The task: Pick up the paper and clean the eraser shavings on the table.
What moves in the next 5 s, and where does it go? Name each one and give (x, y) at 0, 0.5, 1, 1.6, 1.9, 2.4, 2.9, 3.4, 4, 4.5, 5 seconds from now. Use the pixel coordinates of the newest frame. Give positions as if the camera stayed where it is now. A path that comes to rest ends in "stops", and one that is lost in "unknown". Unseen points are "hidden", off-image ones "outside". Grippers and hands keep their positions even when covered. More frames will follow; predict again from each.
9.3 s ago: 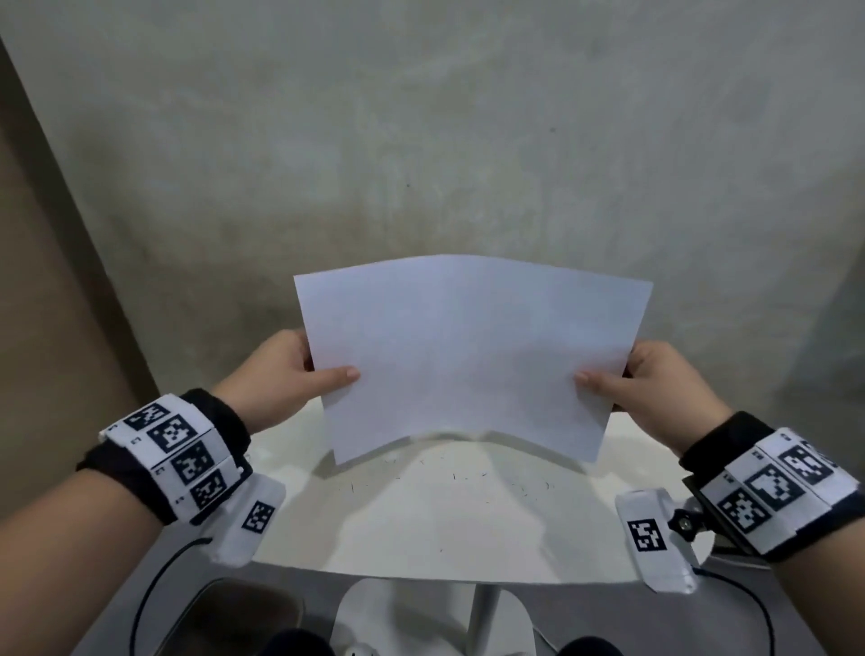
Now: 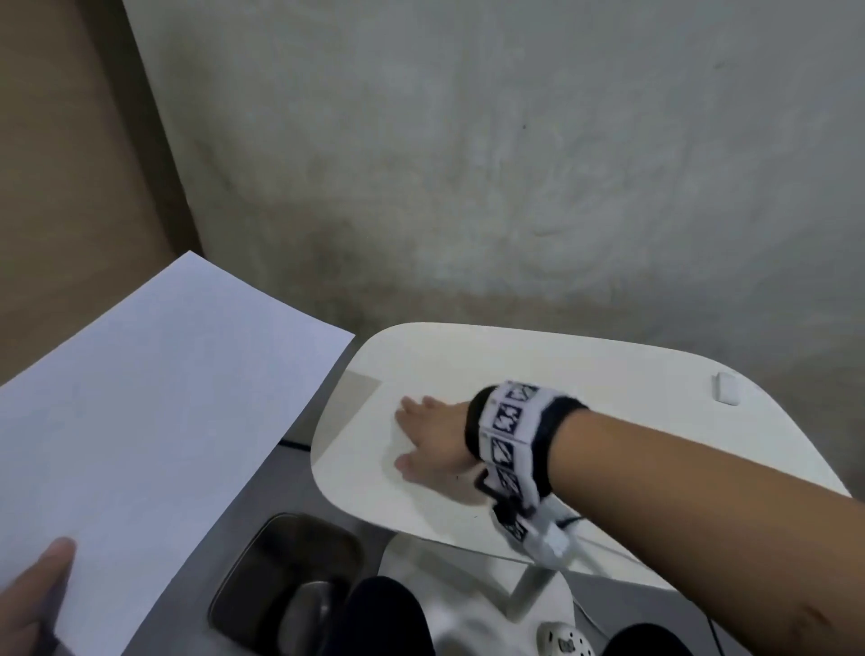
white sheet of paper: hidden hidden hidden hidden hidden hidden hidden (601, 326) (622, 394) (629, 412) (629, 412)

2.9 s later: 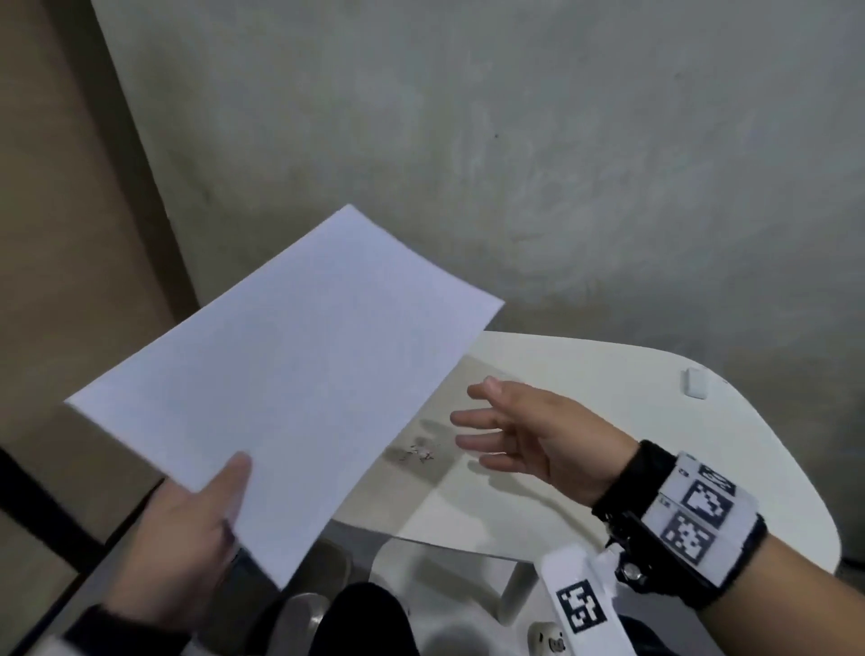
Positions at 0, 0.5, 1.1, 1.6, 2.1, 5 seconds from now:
white sheet of paper: hidden (569, 326) (597, 392) (601, 408) (601, 408) hidden

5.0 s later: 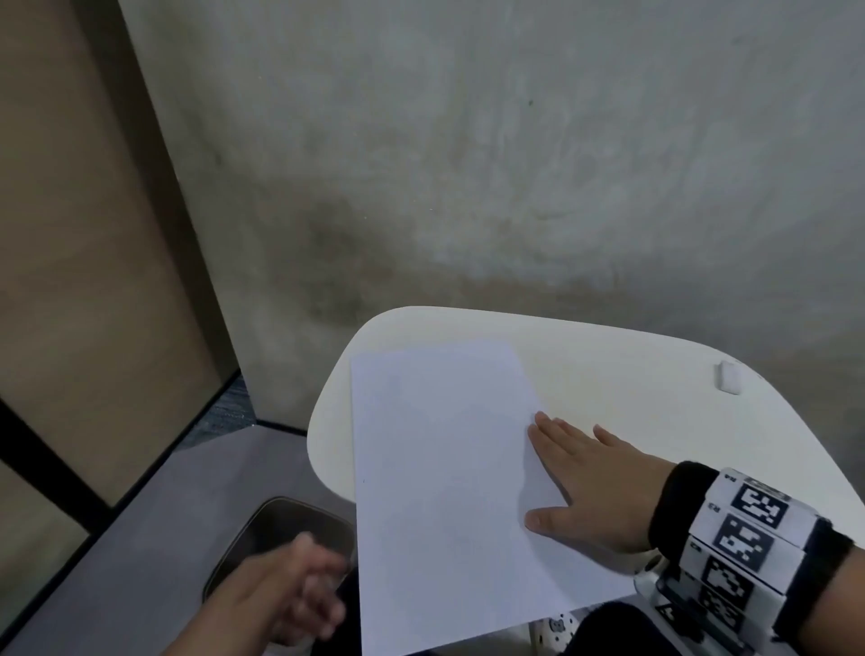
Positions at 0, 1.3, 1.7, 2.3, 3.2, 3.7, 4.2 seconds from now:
white sheet of paper: hidden (634, 393) (659, 396) stops

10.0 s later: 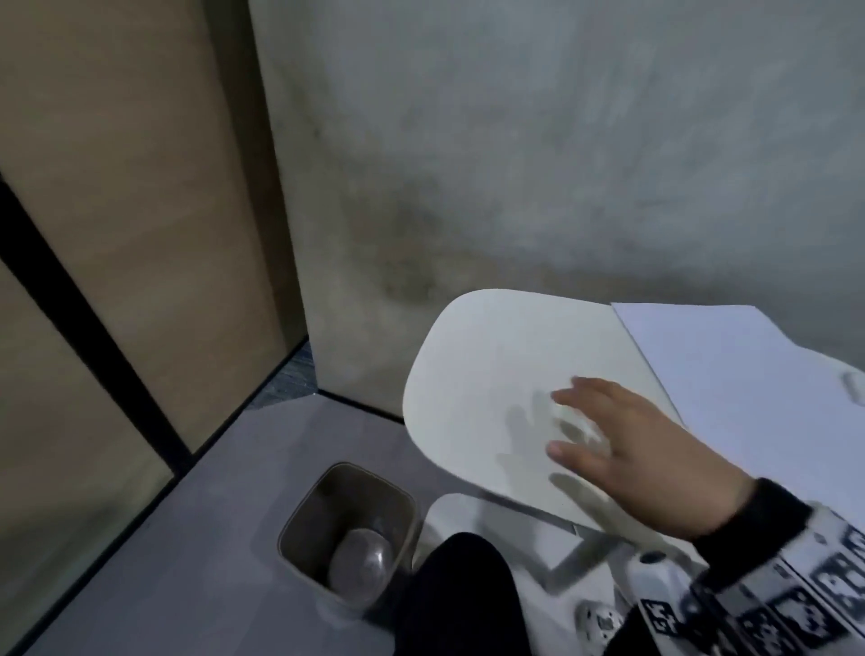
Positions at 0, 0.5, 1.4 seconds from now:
white sheet of paper: (750, 392) (729, 398) (679, 411)

